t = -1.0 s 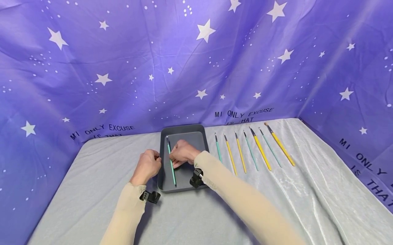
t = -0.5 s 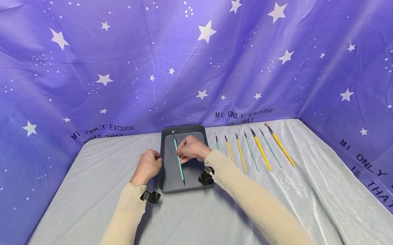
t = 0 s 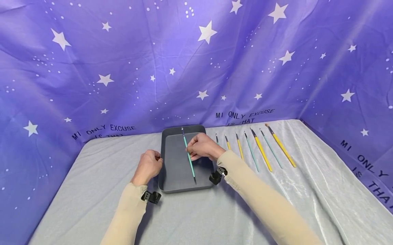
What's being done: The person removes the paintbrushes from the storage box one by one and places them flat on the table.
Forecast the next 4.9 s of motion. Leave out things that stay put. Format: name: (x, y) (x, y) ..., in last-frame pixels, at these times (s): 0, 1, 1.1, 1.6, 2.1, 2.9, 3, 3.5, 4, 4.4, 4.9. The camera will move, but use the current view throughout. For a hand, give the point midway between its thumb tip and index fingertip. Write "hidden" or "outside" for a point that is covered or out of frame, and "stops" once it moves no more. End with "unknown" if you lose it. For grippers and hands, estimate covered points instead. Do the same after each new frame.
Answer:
teal paintbrush: (189, 154) (204, 152) (205, 152) (211, 151) (215, 149) (225, 144) (226, 144) (233, 142) (237, 141) (242, 139) (251, 138)
right hand: (188, 152) (205, 148) (206, 148) (212, 147) (217, 145) (226, 141) (228, 140) (235, 137) (239, 136) (244, 134) (252, 133)

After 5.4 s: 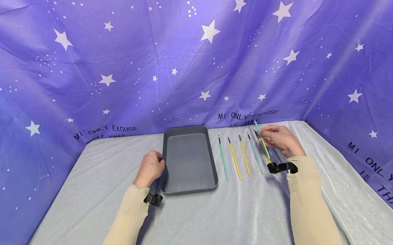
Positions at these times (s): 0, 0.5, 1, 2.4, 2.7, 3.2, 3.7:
teal paintbrush: (262, 138) (269, 139) (275, 140) (294, 140) (296, 140) (295, 145) (296, 145)
right hand: (262, 134) (267, 134) (274, 133) (295, 135) (296, 136) (298, 142) (299, 143)

